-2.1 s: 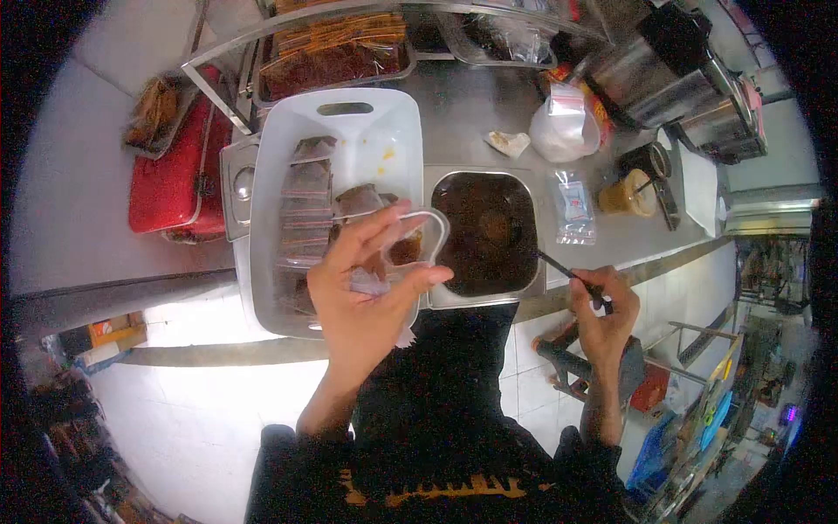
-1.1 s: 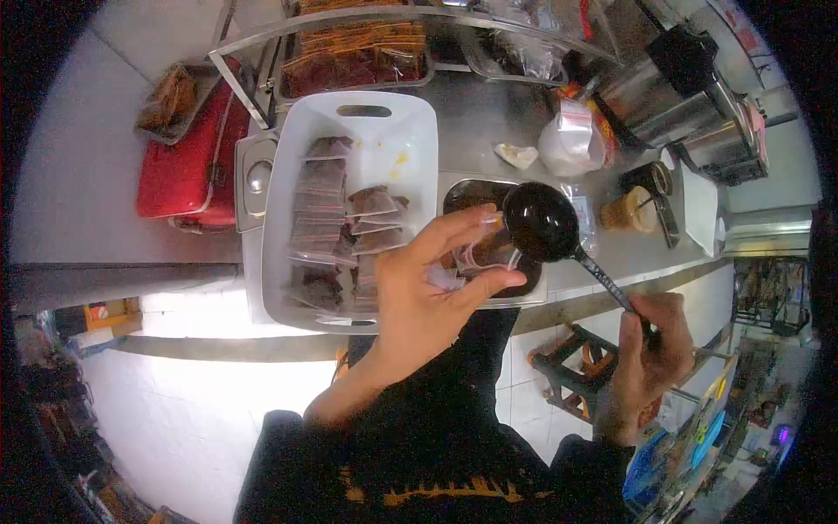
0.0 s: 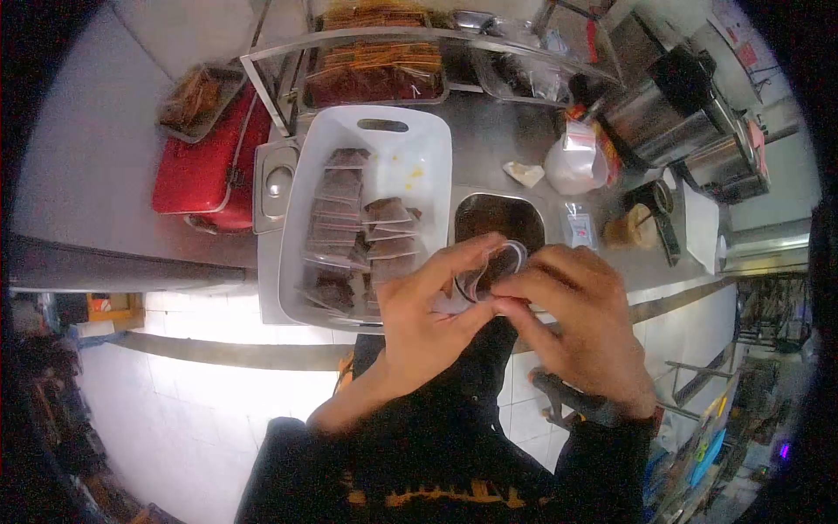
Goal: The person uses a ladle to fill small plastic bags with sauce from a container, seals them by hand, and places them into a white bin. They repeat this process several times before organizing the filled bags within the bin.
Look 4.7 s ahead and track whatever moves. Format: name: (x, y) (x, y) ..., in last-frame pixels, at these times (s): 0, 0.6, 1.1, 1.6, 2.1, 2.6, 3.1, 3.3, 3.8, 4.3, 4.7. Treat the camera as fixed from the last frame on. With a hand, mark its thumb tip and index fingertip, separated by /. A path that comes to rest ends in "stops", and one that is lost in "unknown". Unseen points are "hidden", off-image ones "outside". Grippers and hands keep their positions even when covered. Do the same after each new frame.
small clear zip bag: (492, 271) (494, 278) (405, 212) (378, 213) stops
small clear zip bag: hidden hidden hidden hidden (373, 292) (468, 230) (460, 245) (462, 244) (467, 251) (452, 251) (439, 249)
stack of empty zip bags: (449, 301) (414, 311) (343, 236) (303, 303) (373, 302) (408, 301) hidden hidden hidden hidden hidden
left hand: (507, 292)/(491, 243) (464, 283)/(473, 270) (377, 206)/(365, 184) (255, 216)/(265, 232) (349, 203)/(349, 208) (466, 281)/(463, 248) (468, 301)/(449, 291) (469, 302)/(447, 293) (476, 310)/(456, 306) (476, 297)/(458, 291) (458, 306)/(444, 294)
right hand: (512, 312)/(515, 289) (520, 284)/(514, 262) (413, 195)/(400, 186) (368, 226)/(354, 215) (410, 286)/(403, 281) (467, 285)/(478, 273) (456, 303)/(482, 298) (465, 311)/(485, 298) (459, 304)/(483, 300) (462, 295)/(476, 289) (465, 304)/(473, 293)

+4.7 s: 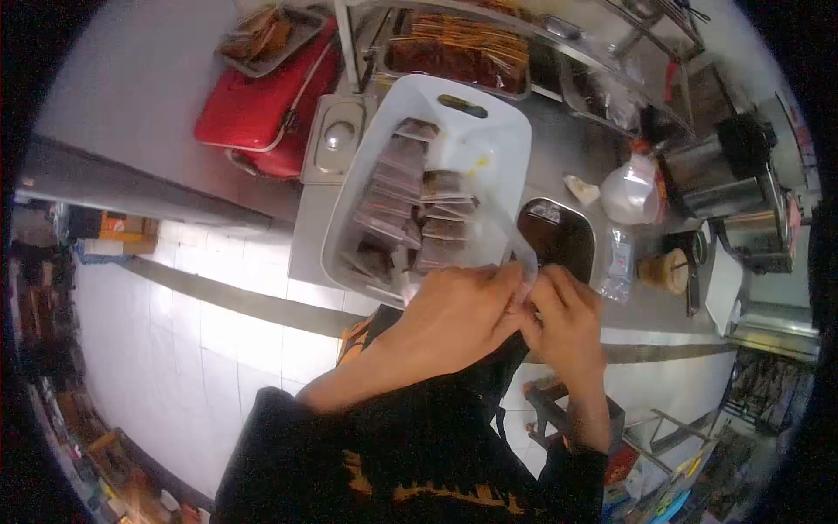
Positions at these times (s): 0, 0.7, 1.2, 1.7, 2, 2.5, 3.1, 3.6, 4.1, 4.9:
black ladle: (566, 306) (566, 306) (566, 306) (566, 306) (566, 306) (566, 306) (566, 306) (569, 271) (589, 268) (665, 297)
small clear zip bag: (512, 244) (527, 246) (496, 258) (545, 284) (553, 304) (531, 339) (530, 358) (502, 334) (508, 297) (580, 249)
stack of empty zip bags: hidden hidden (398, 313) (433, 358) (439, 342) (449, 315) hidden hidden (474, 313) hidden
left hand: (518, 305)/(507, 290) (523, 293)/(503, 286) (504, 302)/(490, 299) (502, 297)/(497, 271) (509, 322)/(530, 288) (526, 353)/(565, 330) (539, 397)/(552, 317) (513, 370)/(517, 293) (527, 333)/(521, 252) (590, 288)/(584, 211)
right hand: (521, 303)/(535, 295) (516, 290)/(534, 297) (527, 297)/(527, 289) (557, 328)/(579, 296) (551, 342)/(581, 299) (543, 376)/(569, 343) (576, 305)/(588, 301) (580, 287)/(584, 273) (606, 306)/(611, 301) (683, 347)/(689, 341)

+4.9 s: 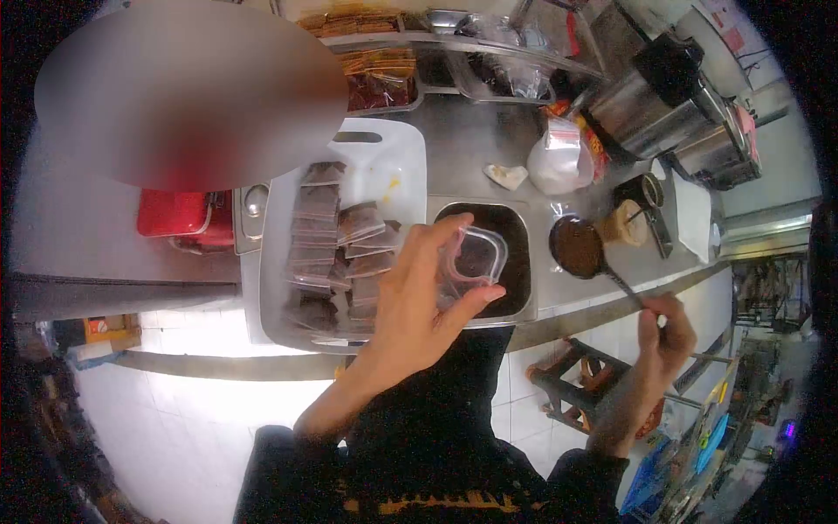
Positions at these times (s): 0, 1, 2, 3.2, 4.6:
black ladle: (605, 269) (630, 289) (604, 239) (578, 272) (569, 261)
small clear zip bag: (475, 258) (518, 264) (488, 256) (440, 263) (466, 262)
left hand: (500, 293)/(467, 218) (539, 306)/(516, 218) (511, 294)/(485, 220) (469, 292)/(434, 221) (482, 297)/(450, 223)
right hand: (643, 313)/(648, 305) (670, 326)/(682, 319) (636, 296)/(628, 287) (617, 318)/(622, 309) (599, 321)/(607, 305)

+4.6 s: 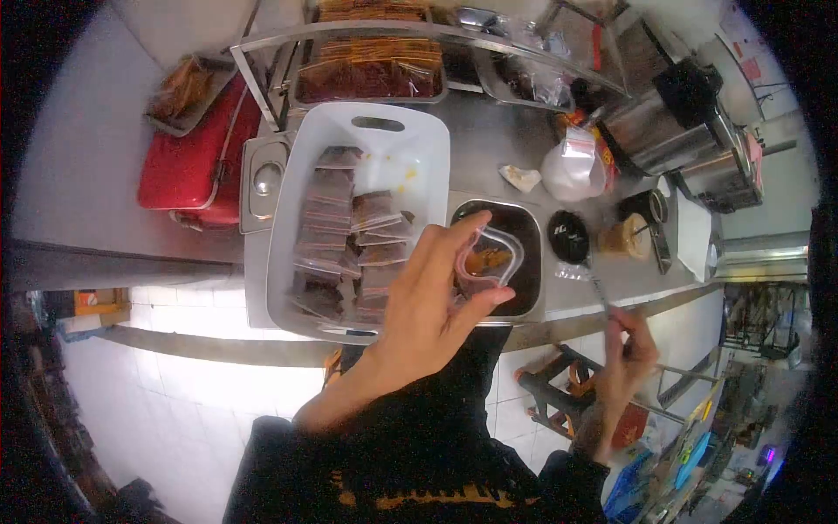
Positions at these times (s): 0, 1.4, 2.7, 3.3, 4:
small clear zip bag: (488, 259) (410, 239) (372, 202) stops
small clear zip bag: hidden hidden hidden (376, 314) (388, 243)
stack of empty zip bags: hidden hidden (326, 320) (369, 310) (378, 304)
left hand: (507, 295)/(484, 219) (389, 238)/(389, 227) (290, 215)/(291, 239) (350, 214)/(339, 240) (337, 218)/(339, 237)
right hand: (608, 327)/(615, 312) (418, 229)/(416, 216) (370, 340)/(351, 322) (424, 313)/(414, 312) (439, 278)/(439, 270)

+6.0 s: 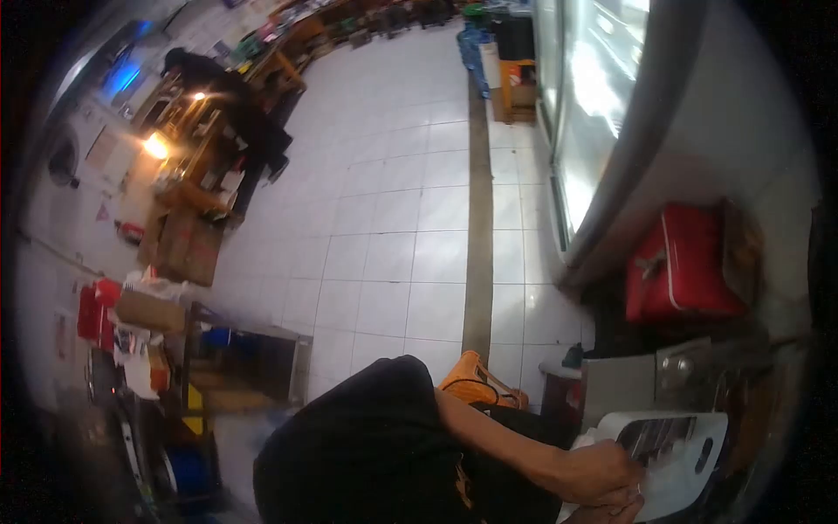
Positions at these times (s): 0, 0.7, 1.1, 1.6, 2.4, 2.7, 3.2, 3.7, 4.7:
small clear zip bag: hidden (602, 507) outside outside outside outside outside outside outside
stack of empty zip bags: hidden (558, 472) outside outside hidden hidden hidden hidden hidden
left hand: (626, 497)/(618, 488) outside/(588, 521) outside/(632, 523) outside outside outside outside outside outside
right hand: (651, 486)/(642, 494) outside outside outside outside outside outside outside outside

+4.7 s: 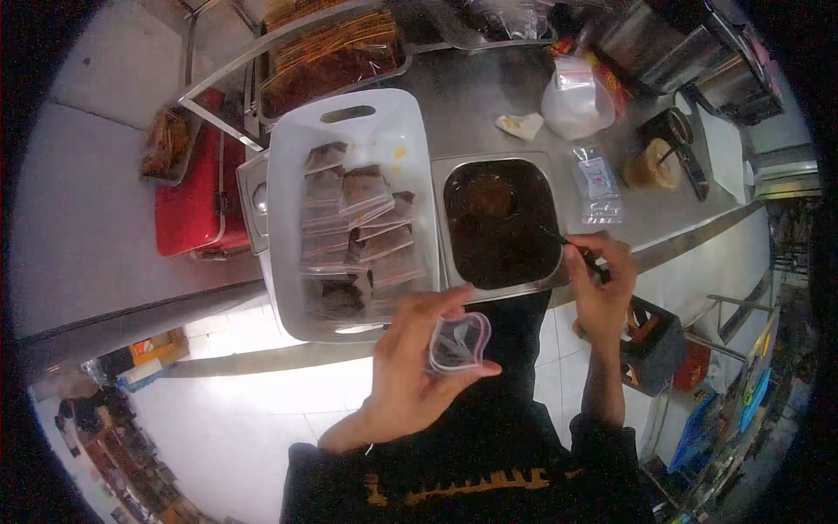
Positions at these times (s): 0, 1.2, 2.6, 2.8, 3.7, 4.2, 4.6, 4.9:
black ladle: (537, 227) (623, 255) (609, 223) (620, 200) (555, 230) (519, 248) (573, 234) (577, 255)
small clear zip bag: (458, 343) (523, 257) (505, 247) (487, 242) (402, 249) (391, 258) (437, 245) (469, 250)
left hand: (498, 371)/(468, 290) (558, 289)/(513, 202) (542, 284)/(487, 204) (529, 279)/(475, 193) (451, 272)/(397, 207) (446, 278)/(391, 212) (479, 275)/(430, 202) (514, 281)/(460, 203)
right hand: (569, 251)/(574, 244) (685, 311)/(699, 289) (664, 282)/(667, 263) (659, 262)/(660, 246) (600, 265)/(602, 254) (554, 267)/(555, 255) (630, 285)/(632, 274) (655, 315)/(665, 297)

